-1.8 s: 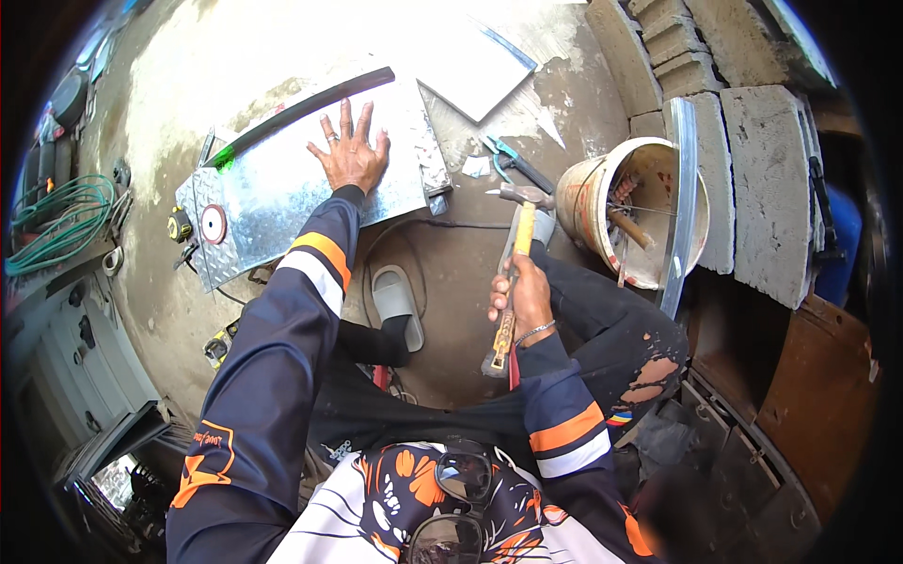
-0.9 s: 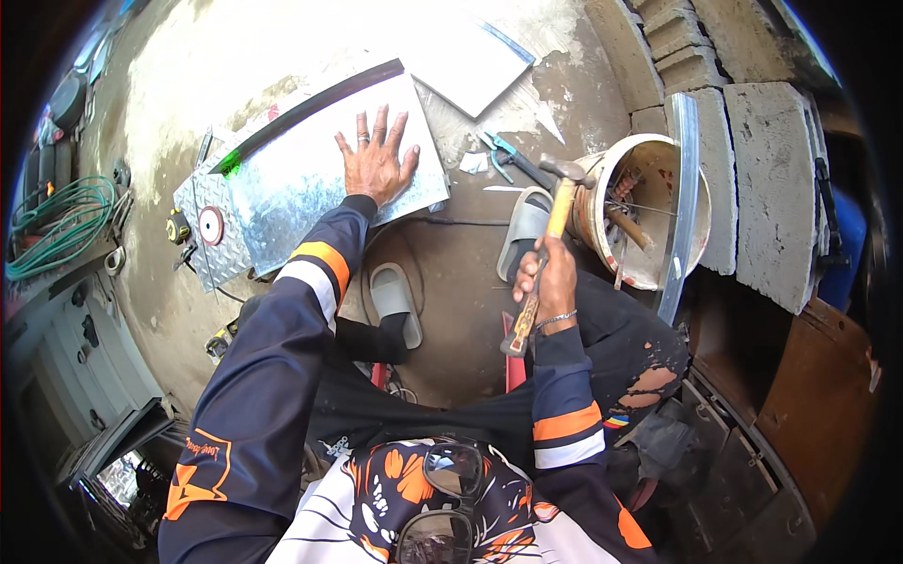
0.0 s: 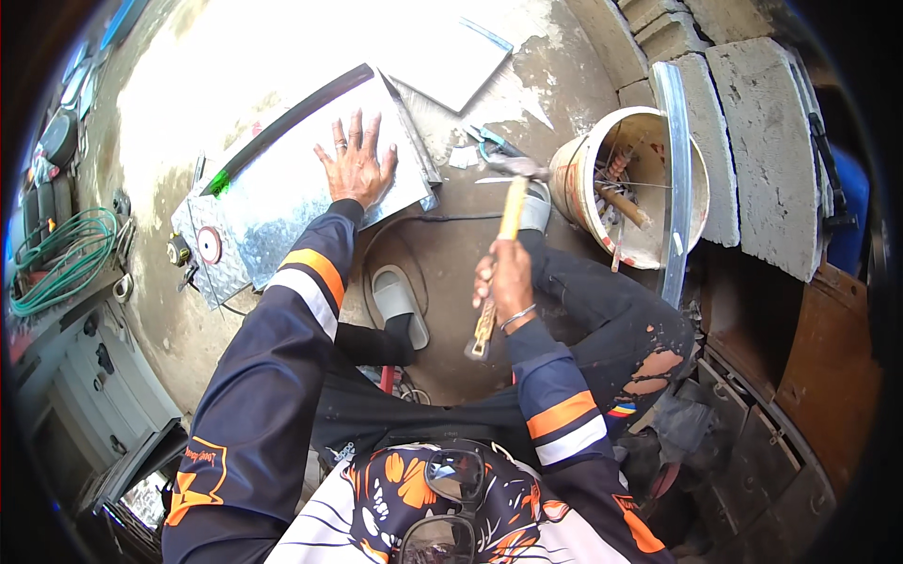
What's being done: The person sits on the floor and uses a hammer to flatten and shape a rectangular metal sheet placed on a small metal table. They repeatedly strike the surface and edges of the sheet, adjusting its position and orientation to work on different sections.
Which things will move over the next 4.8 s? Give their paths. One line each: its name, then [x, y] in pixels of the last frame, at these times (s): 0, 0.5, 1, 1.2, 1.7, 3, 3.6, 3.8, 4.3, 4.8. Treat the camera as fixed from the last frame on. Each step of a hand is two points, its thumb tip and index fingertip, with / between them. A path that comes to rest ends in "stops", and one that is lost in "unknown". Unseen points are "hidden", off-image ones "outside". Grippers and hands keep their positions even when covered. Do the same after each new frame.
ball-peen hammer with yellow handle: [504, 247] [468, 260] [486, 260] [459, 275] [477, 265] [495, 204] [496, 158] [451, 169] [521, 196] [457, 166]
galvanized metal sheet with folded edge: hidden hidden [314, 174] [311, 171] [306, 180] hidden hidden hidden [322, 191] hidden
right hand: [495, 241]/[487, 255] [463, 257]/[459, 274] [480, 255]/[474, 271] [463, 267]/[458, 281] [475, 255]/[469, 273] [490, 208]/[486, 225] [484, 150]/[477, 164] [447, 156]/[446, 171] [522, 176]/[512, 194] [467, 144]/[463, 163]

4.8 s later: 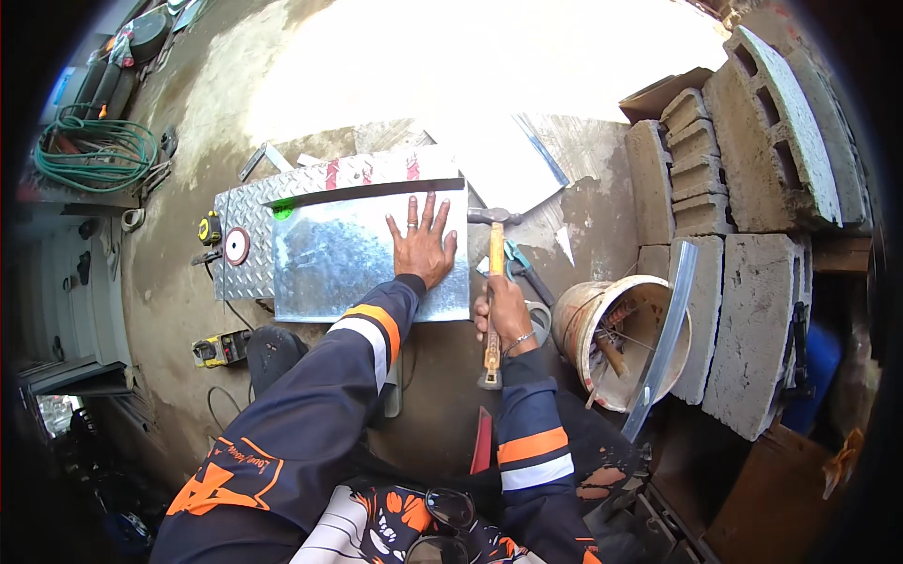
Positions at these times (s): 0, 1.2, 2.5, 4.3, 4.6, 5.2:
ball-peen hammer with yellow handle: [495, 285] [494, 304] [512, 360] [415, 286] [437, 270] [436, 264]
right hand: [511, 271]/[501, 284] [513, 288]/[501, 301] [508, 358]/[496, 371] [425, 319]/[422, 276] [434, 289]/[432, 248] [423, 279]/[419, 241]

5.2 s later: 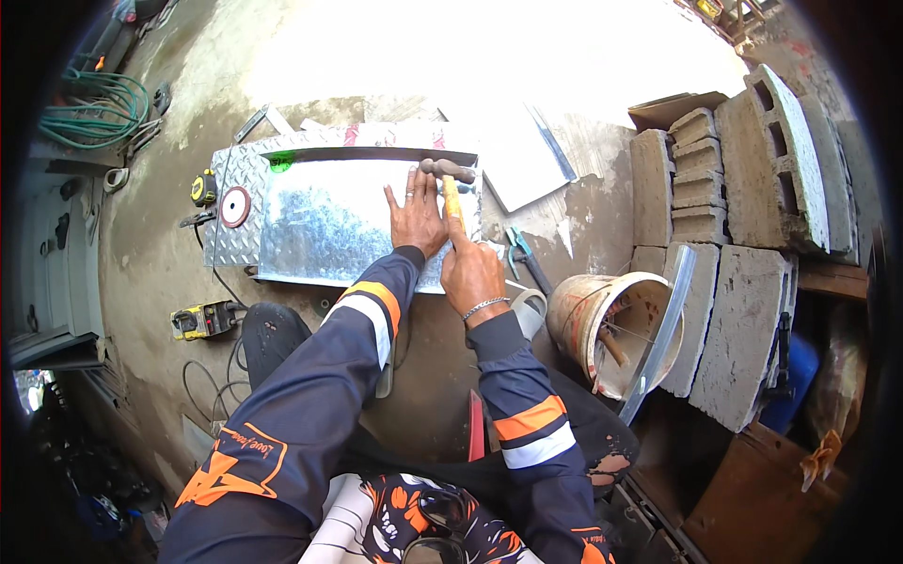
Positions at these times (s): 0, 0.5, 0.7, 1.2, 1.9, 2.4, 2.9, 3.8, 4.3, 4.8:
ball-peen hammer with yellow handle: [460, 241] [547, 335] [559, 345] [541, 336] [516, 338] [557, 346] [380, 484] [233, 467] [191, 484] [250, 472]
galvanized metal sheet with folded edge: [367, 219] [365, 218] [363, 216] [369, 219] [362, 212] [245, 138] [191, 177] [188, 167] [184, 162] [202, 159]
left hand: [449, 204]/[432, 171] [447, 203]/[431, 166] [441, 207]/[423, 173] [449, 295]/[447, 265] [434, 269]/[435, 261] [318, 201]/[312, 175] [280, 230]/[254, 192] [278, 224]/[261, 193] [278, 229]/[258, 197] [281, 227]/[257, 189]
right hand: [445, 255]/[443, 216] [538, 362]/[553, 320] [552, 347]/[565, 312] [539, 335]/[536, 314] [523, 328]/[522, 324] [543, 346]/[559, 320] [394, 512]/[415, 493] [307, 485]/[217, 491] [294, 502]/[193, 524] [325, 485]/[230, 500]

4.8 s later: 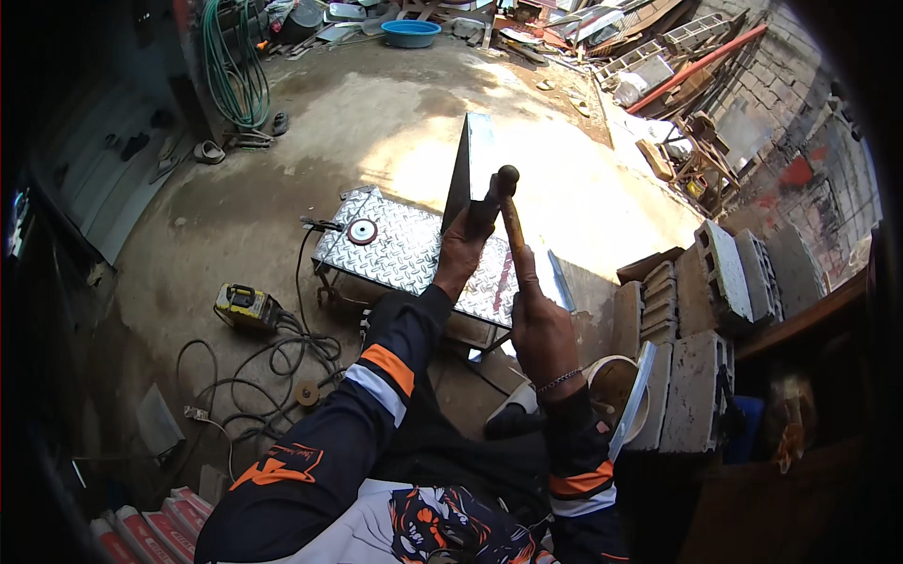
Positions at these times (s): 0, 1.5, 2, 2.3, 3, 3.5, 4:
ball-peen hammer with yellow handle: [519, 257] [564, 403] [557, 407] [552, 407] [536, 397] [610, 329] [616, 253]
galvanized metal sheet with folded edge: [473, 178] [476, 172] [459, 201] [462, 209] [499, 240] stops
left hand: [490, 225]/[487, 205] [494, 189]/[482, 189] [458, 194]/[465, 190] [464, 146]/[450, 168] [506, 211]/[535, 188] [515, 218]/[524, 186] [524, 225]/[528, 188]
right hand: [520, 299]/[536, 241] [559, 414]/[576, 387] [553, 415]/[569, 392] [547, 412]/[559, 391] [530, 396]/[546, 382] [595, 357]/[622, 327] [607, 292]/[630, 246]

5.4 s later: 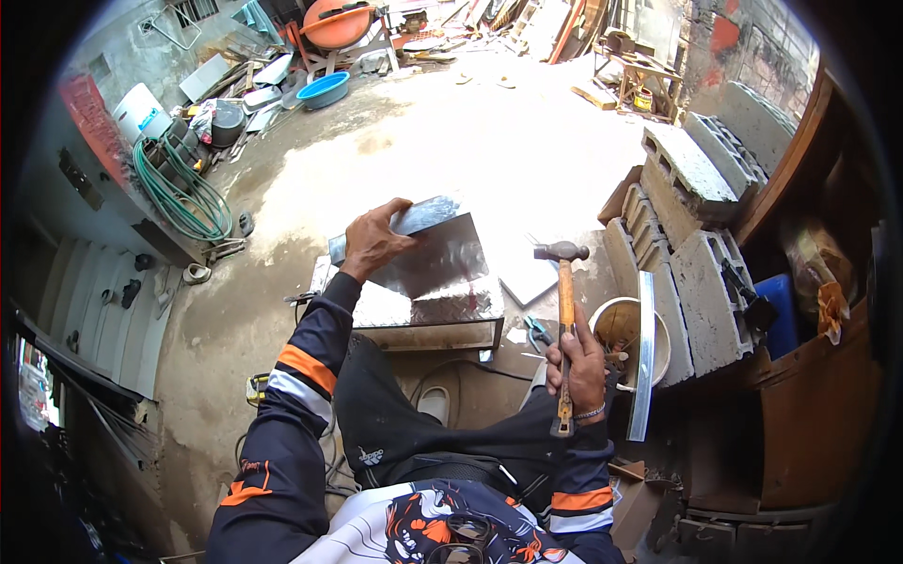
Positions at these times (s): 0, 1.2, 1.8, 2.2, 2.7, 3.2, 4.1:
ball-peen hammer with yellow handle: [566, 324] [431, 314] [453, 307] [435, 309] [432, 307] [476, 311] [543, 361]
galvanized metal sheet with folded edge: [419, 248] [461, 262] [467, 258] [462, 265] [456, 270] [445, 271] [435, 280]
left hand: [426, 240]/[409, 208] [443, 316]/[427, 306] [447, 315]/[430, 306] [449, 316]/[432, 309] [447, 313]/[433, 311] [437, 309]/[422, 302] [420, 329]/[406, 322]
right hand: [570, 337]/[577, 305] [447, 348]/[433, 309] [462, 332]/[451, 292] [450, 336]/[434, 297] [446, 341]/[432, 298] [484, 343]/[485, 303] [536, 362]/[553, 344]

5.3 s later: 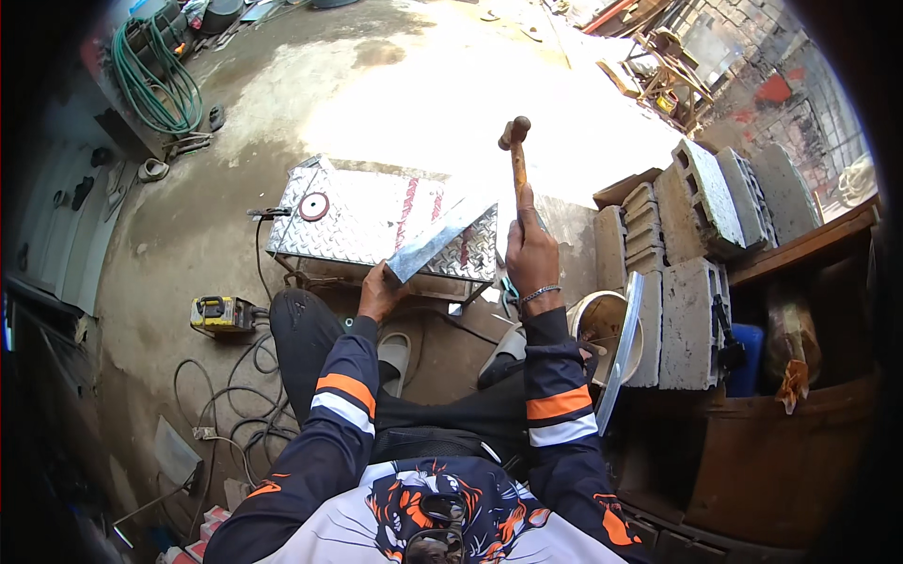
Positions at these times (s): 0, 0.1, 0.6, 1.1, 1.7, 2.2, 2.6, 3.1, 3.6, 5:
ball-peen hammer with yellow handle: [521, 195] [524, 216] [533, 289] [516, 333] [510, 339] [508, 340] [512, 338] [511, 337] [503, 212] [508, 192]
galvanized metal sheet with folded edge: [443, 233] [446, 230] [443, 221] [432, 203] [424, 209] [421, 205] [446, 211] [437, 200] [448, 201] [462, 193]
left hand: [407, 287]/[399, 267] [411, 287]/[402, 268] [408, 275]/[398, 264] [406, 262]/[394, 249] [396, 253]/[390, 251] [389, 248]/[382, 243] [394, 266]/[386, 245] [380, 256]/[366, 235] [388, 254]/[375, 236] [444, 202]/[427, 181]
right hand: [516, 231]/[531, 190] [516, 246]/[529, 207] [531, 299]/[547, 273] [512, 324]/[516, 319] [507, 327]/[509, 326] [504, 327]/[507, 325] [506, 327]/[509, 323] [503, 326]/[509, 318] [499, 241]/[512, 205] [503, 221]/[520, 180]

